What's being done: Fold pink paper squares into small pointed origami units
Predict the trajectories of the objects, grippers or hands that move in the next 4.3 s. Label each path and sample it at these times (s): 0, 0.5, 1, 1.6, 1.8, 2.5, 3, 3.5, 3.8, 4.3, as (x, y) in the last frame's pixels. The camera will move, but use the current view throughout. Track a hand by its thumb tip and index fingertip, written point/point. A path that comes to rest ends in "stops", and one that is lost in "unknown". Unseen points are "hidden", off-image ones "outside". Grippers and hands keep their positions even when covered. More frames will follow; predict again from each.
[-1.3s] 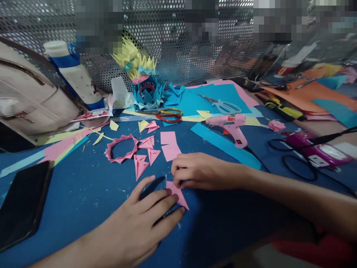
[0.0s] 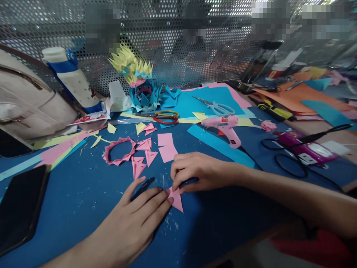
pink folded paper unit: (176, 198) (177, 199) (175, 199) (174, 199) (175, 200) (175, 199) (175, 197) (175, 199) (175, 198) (158, 177)
left hand: (162, 221)/(174, 201) (159, 222)/(178, 200) (159, 222)/(171, 208) (158, 221)/(170, 207) (160, 221)/(172, 206) (158, 226)/(173, 212) (162, 233)/(178, 211) (166, 235)/(179, 208) (163, 225)/(178, 210) (157, 181)/(156, 185)
right hand: (179, 195)/(175, 193) (174, 186)/(175, 186) (175, 191)/(174, 191) (175, 191)/(172, 197) (175, 191)/(172, 197) (175, 193)/(170, 196) (174, 194)/(171, 189) (175, 197)/(170, 190) (176, 195)/(171, 188) (160, 187)/(165, 181)

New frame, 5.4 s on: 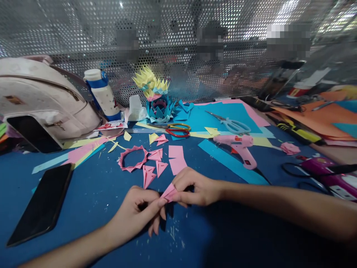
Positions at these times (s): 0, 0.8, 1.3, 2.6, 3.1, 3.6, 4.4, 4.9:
pink folded paper unit: (169, 194) (159, 151) (156, 137) (156, 137) hidden hidden (156, 139) (156, 139)
left hand: (167, 197)/(164, 222) (151, 137)/(151, 131) (154, 145)/(155, 139) (155, 146)/(157, 140) unknown
right hand: (172, 202)/(186, 208) (169, 192)/(179, 203) (169, 201)/(180, 209) (168, 204)/(179, 210) (169, 205)/(179, 210) (169, 206)/(180, 211) (168, 205)/(179, 211) (168, 202)/(178, 209)

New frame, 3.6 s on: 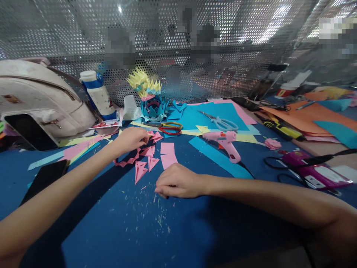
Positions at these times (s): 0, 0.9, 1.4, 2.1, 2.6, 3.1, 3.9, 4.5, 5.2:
pink paper square: (167, 148) (167, 148) (167, 148) (169, 147) (170, 146) (161, 152) (159, 189) (157, 193) (153, 185)
right hand: (156, 192)/(167, 199) (155, 192)/(166, 199) (156, 190)/(166, 198) (156, 189)/(167, 201) (155, 189)/(165, 198) (157, 176)/(168, 190) (158, 176)/(168, 182) (161, 185)/(167, 190) (167, 188)/(163, 189)

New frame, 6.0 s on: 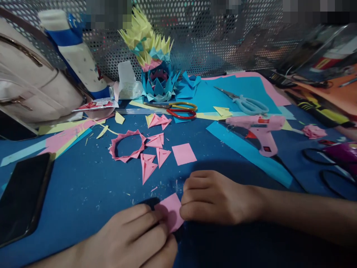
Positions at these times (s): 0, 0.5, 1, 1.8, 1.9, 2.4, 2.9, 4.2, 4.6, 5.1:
pink paper square: (171, 213) (172, 201) (175, 201) (179, 201) (179, 202) (186, 202) (182, 205) stops
left hand: (169, 238)/(177, 235) (168, 239)/(181, 232) (159, 241)/(175, 222) (162, 215)/(174, 204) (162, 212)/(174, 203) (168, 220)/(177, 204) (166, 220)/(175, 206) (164, 218)/(173, 206) stops
right hand: (186, 213)/(185, 215) (183, 196)/(183, 202) (182, 188)/(179, 190) (186, 209)/(183, 207) (187, 214)/(185, 210) (183, 188)/(187, 191) (180, 194)/(186, 194) (186, 203)/(178, 199) (184, 205)/(174, 197) (185, 204)/(174, 197)

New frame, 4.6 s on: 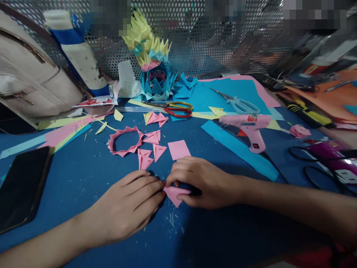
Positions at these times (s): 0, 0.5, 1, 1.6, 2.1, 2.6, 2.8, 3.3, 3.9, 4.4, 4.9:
left hand: (159, 203)/(168, 195) (157, 202)/(168, 194) (156, 203)/(168, 194) (156, 202)/(169, 194) (157, 204)/(168, 195) (158, 204)/(168, 197) (159, 208)/(167, 198) (157, 215)/(165, 202) (156, 212)/(168, 199) (167, 225)/(177, 203) (168, 233)/(176, 204)
right hand: (178, 194)/(168, 187) (179, 194)/(168, 187) (178, 197)/(169, 188) (178, 197)/(168, 188) (179, 198)/(168, 189) (179, 198)/(168, 190) (179, 199)/(167, 190) (179, 199)/(167, 190) (179, 201)/(167, 190) (178, 204)/(168, 191) (177, 209)/(168, 189)

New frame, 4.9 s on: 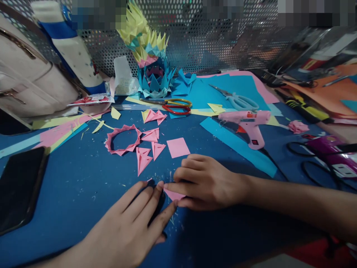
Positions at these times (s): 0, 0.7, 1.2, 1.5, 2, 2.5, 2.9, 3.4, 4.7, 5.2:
pink paper square: (173, 194) (177, 193) (175, 193) (176, 193) (175, 198) (177, 193) (179, 196) (178, 196) (175, 182) (180, 186)
left hand: (168, 231)/(176, 202) (169, 231)/(178, 203) (167, 225)/(173, 202) (167, 224)/(174, 202) (164, 223)/(173, 199) (166, 221)/(175, 201) (165, 210)/(175, 199) (172, 196)/(174, 189) (168, 182)/(171, 176) (167, 203)/(180, 199)
right hand: (177, 207)/(167, 187) (202, 204)/(210, 207) (188, 208)/(184, 200) (191, 205)/(191, 199) (175, 206)/(162, 187) (203, 200)/(193, 191) (182, 184)/(193, 179) (177, 202)/(182, 186) (177, 180)/(175, 179) (181, 179)/(169, 172)

